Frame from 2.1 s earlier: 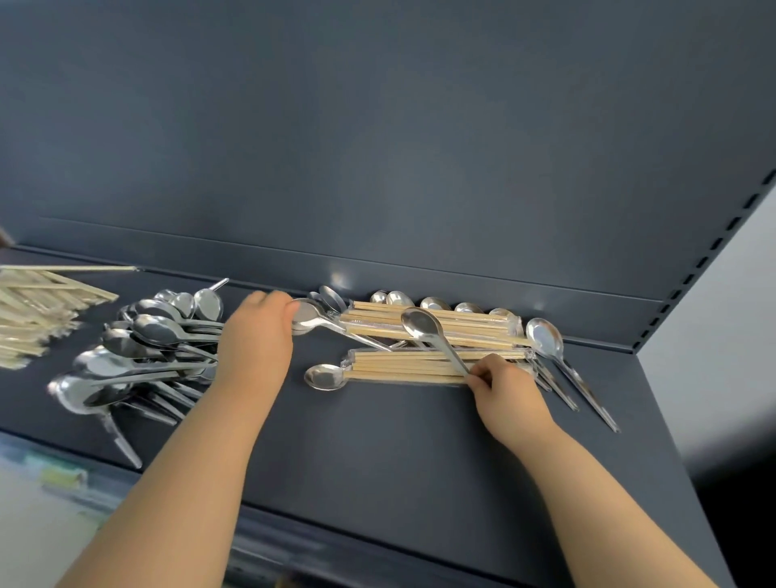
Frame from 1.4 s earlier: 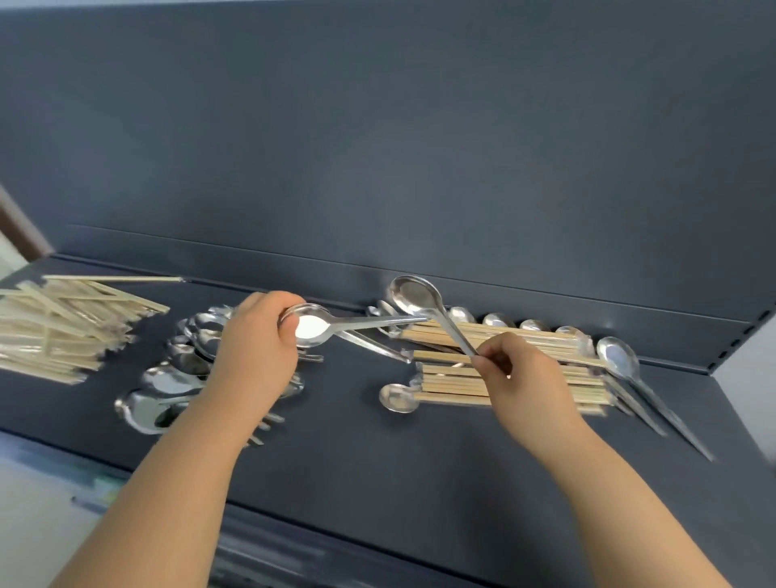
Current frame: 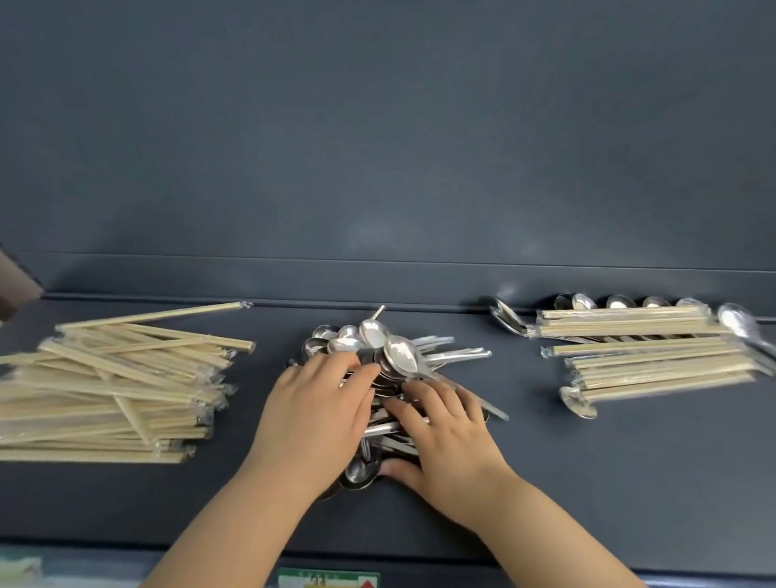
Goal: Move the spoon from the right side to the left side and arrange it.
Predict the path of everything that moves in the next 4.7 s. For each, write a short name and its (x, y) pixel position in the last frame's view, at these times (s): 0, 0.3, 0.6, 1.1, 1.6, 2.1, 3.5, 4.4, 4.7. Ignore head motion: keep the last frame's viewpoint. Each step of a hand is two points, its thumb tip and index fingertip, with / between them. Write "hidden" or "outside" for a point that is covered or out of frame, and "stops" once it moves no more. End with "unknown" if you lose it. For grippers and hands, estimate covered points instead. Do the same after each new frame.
metal spoon: (580, 402) (580, 402) (580, 402) (580, 402) (580, 402) (579, 401) (581, 343) (382, 410) (372, 407)
metal spoon: (509, 323) (509, 323) (509, 323) (509, 323) (509, 323) (510, 319) (482, 347) (370, 345) (375, 346)
left hand: (364, 391)/(366, 376) (436, 383)/(436, 371) (561, 390)/(548, 392) (477, 355)/(470, 315) (472, 377)/(477, 363) (475, 352)/(497, 340) (438, 376)/(456, 372) (303, 387)/(330, 371) (330, 385)/(347, 374)
right hand: (378, 464)/(392, 413) (476, 429)/(476, 387) (631, 390)/(620, 365) (626, 368)/(608, 352) (569, 328)/(553, 316) (593, 393)/(583, 391) (588, 332)/(575, 336) (392, 385)/(388, 379) (387, 394)/(384, 399)

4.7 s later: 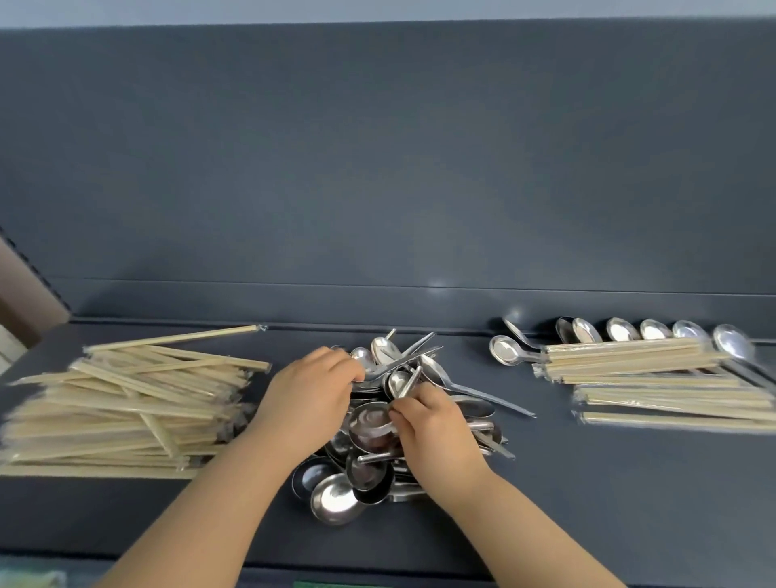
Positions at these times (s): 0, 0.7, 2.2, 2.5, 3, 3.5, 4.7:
metal spoon: (383, 424) (390, 439) hidden hidden hidden hidden hidden
metal spoon: (514, 353) (514, 353) (522, 359) (523, 350) (616, 357) (633, 376) (359, 368)
metal spoon: (519, 333) (519, 333) (518, 332) (511, 322) (689, 326) (666, 394) (445, 404)
left hand: (344, 403)/(360, 392) (341, 415)/(353, 408) (511, 338)/(485, 339) (488, 369)/(492, 360) (593, 349)/(586, 348) (639, 361)/(631, 355) (326, 366)/(331, 357)
right hand: (398, 412)/(394, 417) (387, 431)/(385, 416) (532, 339)/(529, 330) (533, 327)/(524, 321) (704, 338)/(710, 321) (704, 389)/(693, 382) (468, 404)/(462, 401)

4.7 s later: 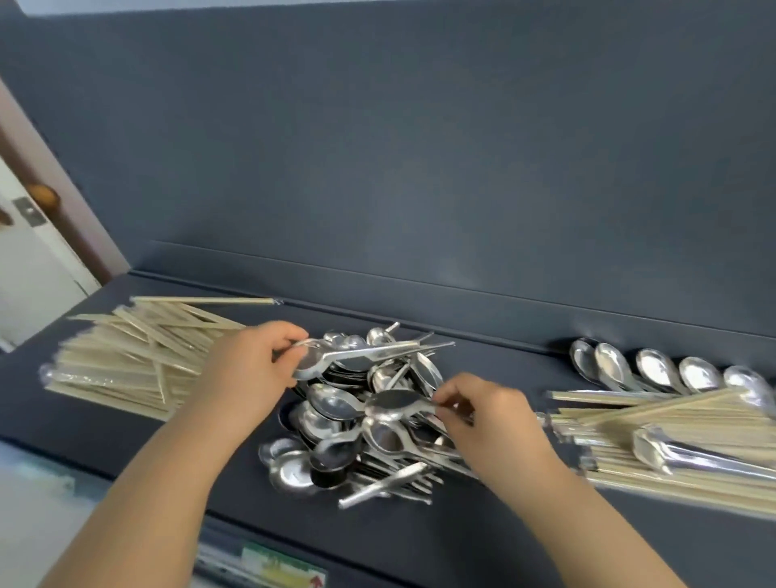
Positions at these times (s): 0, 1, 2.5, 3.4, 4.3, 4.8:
metal spoon: (346, 354) (374, 357) stops
metal spoon: (418, 406) (364, 405) stops
wrapped wooden chopsticks: (679, 492) (679, 492) (704, 533) (402, 382) (183, 400) (130, 340)
wrapped wooden chopsticks: hidden (754, 496) outside (486, 378) (224, 354) (129, 311)
left hand: (304, 347)/(310, 339) (503, 454)/(507, 446) (609, 572)/(645, 541) (331, 407)/(389, 372) (143, 398)/(169, 391) (118, 350)/(131, 334)
right hand: (439, 410)/(430, 406) (587, 458)/(576, 446) (739, 484)/(727, 467) (523, 397)/(507, 388) (287, 372)/(275, 354) (172, 328)/(180, 315)

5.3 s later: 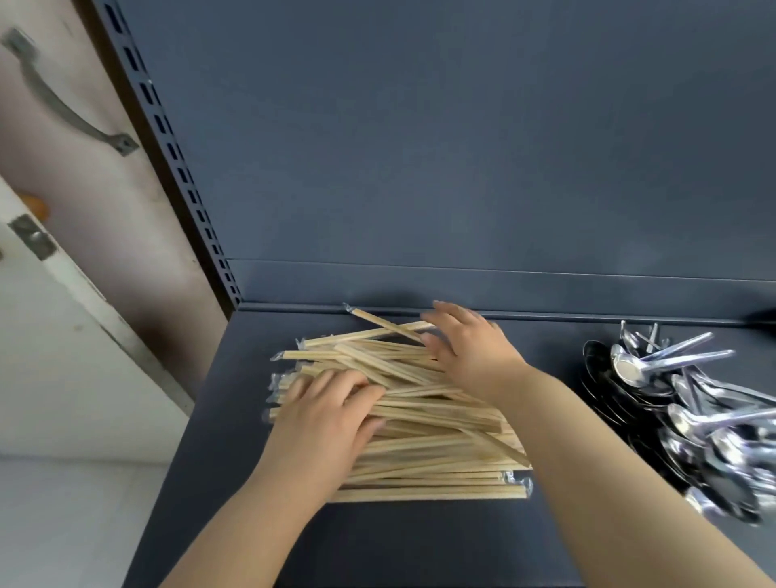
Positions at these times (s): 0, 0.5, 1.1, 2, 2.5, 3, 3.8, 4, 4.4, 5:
metal spoon: outside outside outside outside outside outside outside outside outside (765, 424)
metal spoon: outside outside outside outside outside outside outside outside outside (707, 399)
wrapped wooden chopsticks: (418, 337) (393, 346) (490, 378) hidden hidden hidden hidden hidden hidden hidden
wrapped wooden chopsticks: hidden hidden hidden hidden hidden outside outside outside outside (745, 327)
left hand: (379, 427)/(377, 398) (384, 417)/(382, 389) (596, 471)/(560, 426) outside outside outside outside outside outside (708, 405)/(716, 379)
right hand: (425, 333)/(419, 317) (425, 343)/(401, 342) (643, 421)/(608, 405) outside outside outside outside outside outside (760, 386)/(733, 362)

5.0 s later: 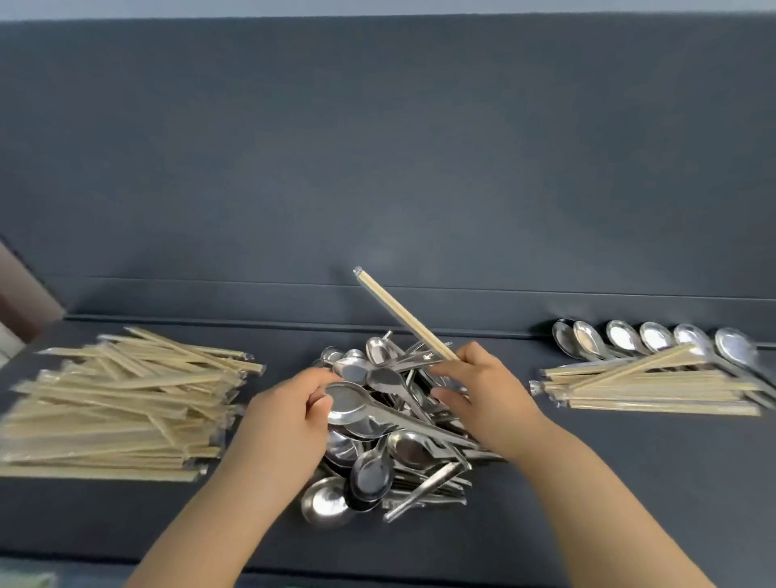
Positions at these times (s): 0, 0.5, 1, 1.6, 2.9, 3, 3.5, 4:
metal spoon: (378, 413) (402, 424) hidden hidden (401, 427) stops
wrapped wooden chopsticks: (418, 327) (440, 340) (258, 360) (116, 366) hidden hidden hidden hidden
left hand: (322, 393)/(346, 371) (369, 389)/(365, 378) (243, 443)/(264, 427) (78, 416)/(95, 394) outside/(552, 557) (568, 569)/(545, 528) (628, 431)/(608, 418) (625, 434)/(634, 403)
right hand: (432, 385)/(425, 363) (476, 397)/(452, 388) (313, 382)/(284, 355) (152, 382)/(136, 356) outside/(696, 560) outside/(689, 535) (739, 481)/(722, 443) (699, 406)/(674, 384)

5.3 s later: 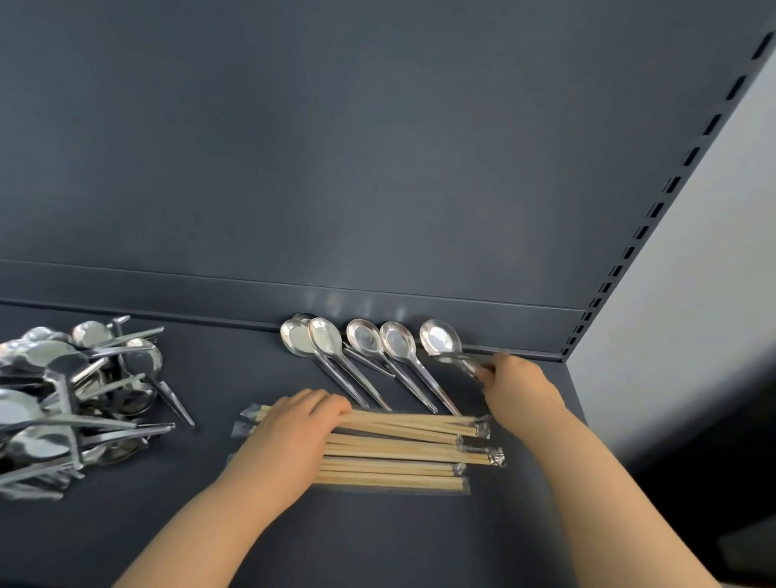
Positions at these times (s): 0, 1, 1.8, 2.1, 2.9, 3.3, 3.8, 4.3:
few wrapped wooden chopsticks: (364, 424) (255, 449) outside outside outside outside stops
two metal spoons: (463, 358) (353, 377) (69, 378) (83, 363) (89, 369) stops
left hand: (327, 456)/(349, 432) (245, 452)/(240, 454) outside outside outside outside outside outside
right hand: (483, 366)/(487, 375) (372, 383)/(379, 405) (78, 358)/(86, 383) (53, 368)/(80, 354) outside outside outside outside

